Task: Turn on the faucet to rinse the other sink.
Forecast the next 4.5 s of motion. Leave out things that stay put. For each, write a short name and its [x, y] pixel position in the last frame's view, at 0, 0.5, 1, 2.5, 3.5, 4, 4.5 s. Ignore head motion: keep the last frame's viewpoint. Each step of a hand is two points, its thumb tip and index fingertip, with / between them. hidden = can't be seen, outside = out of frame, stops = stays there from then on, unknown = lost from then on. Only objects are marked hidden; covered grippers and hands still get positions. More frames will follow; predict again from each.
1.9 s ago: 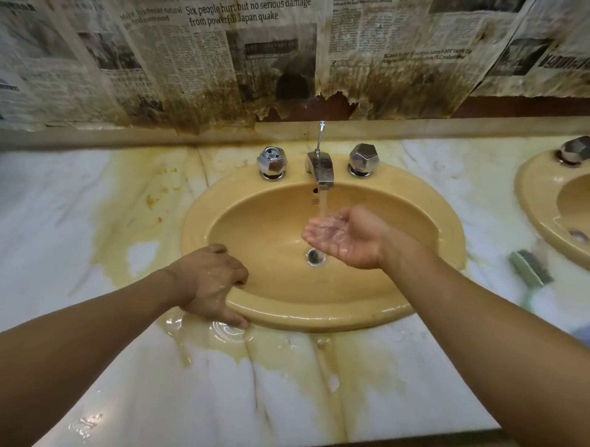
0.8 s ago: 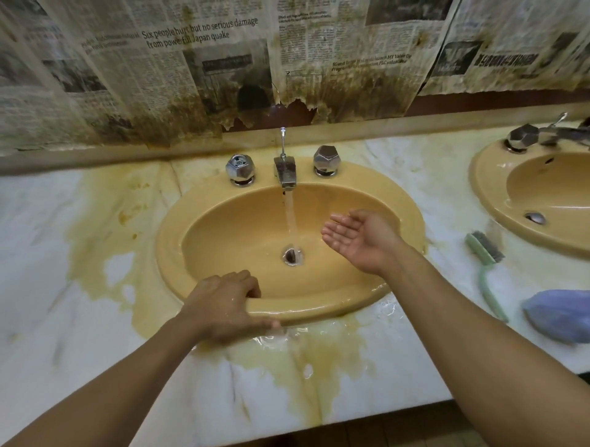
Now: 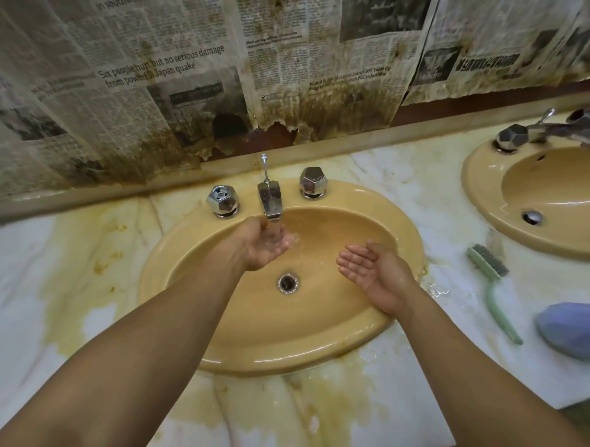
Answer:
left hand: [268, 225]/[286, 229] [227, 228]/[243, 234] [247, 231]/[266, 237] [282, 235]/[300, 240] [267, 278]/[285, 298] [272, 230]/[290, 235] [278, 221]/[291, 222]
right hand: [365, 244]/[345, 252] [298, 236]/[279, 237] [323, 237]/[306, 249] [333, 315]/[353, 327] [328, 323]/[345, 331] [350, 298]/[367, 315] [380, 276]/[393, 292]

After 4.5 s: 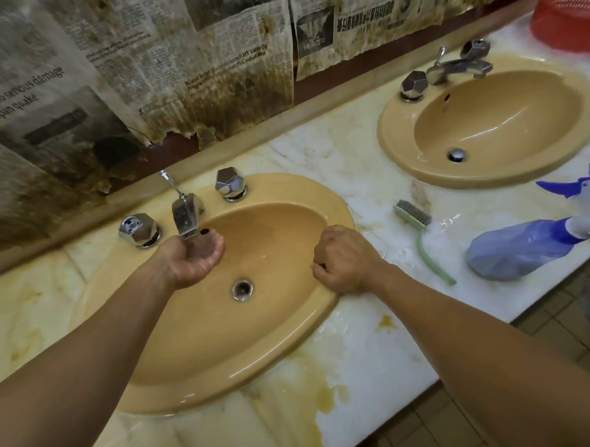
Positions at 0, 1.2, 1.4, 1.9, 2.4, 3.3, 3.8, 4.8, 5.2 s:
left hand: [201, 235]/[215, 233] [206, 225]/[220, 228] [265, 222]/[291, 222] [215, 249]/[236, 247] [200, 237]/[225, 234] [194, 249]/[215, 250] [194, 244]/[216, 237] [133, 347]/[125, 323] [127, 326]/[110, 278]
right hand: [316, 260]/[333, 270] [330, 213]/[326, 191] [357, 207]/[346, 193] [332, 229]/[335, 198] [337, 231]/[344, 201] [328, 251]/[350, 214] [349, 230]/[352, 211] [304, 210]/[290, 177] [259, 229]/[243, 206]

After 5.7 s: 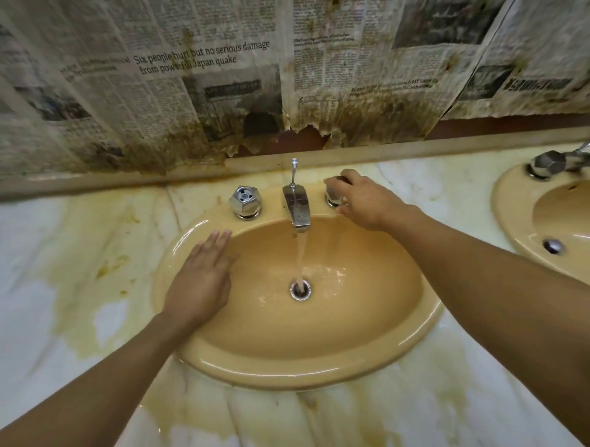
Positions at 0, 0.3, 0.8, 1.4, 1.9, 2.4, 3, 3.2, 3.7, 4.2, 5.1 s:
green scrub brush: [517, 313] [517, 313] [517, 313] [517, 313] [517, 313] [517, 313] [517, 313] [517, 313] [555, 316] outside outside
left hand: [222, 277]/[233, 255] [238, 298]/[247, 292] [230, 307]/[238, 304] [230, 301]/[239, 299] [229, 296]/[233, 293] [316, 330]/[324, 322] [543, 351]/[500, 318] [566, 350]/[510, 308] [553, 337]/[545, 310] outside outside
right hand: [336, 206]/[327, 179] [336, 201]/[326, 182] [321, 189]/[340, 180] [326, 175]/[350, 175] [345, 220]/[360, 208] [494, 336]/[491, 316] outside outside outside outside outside

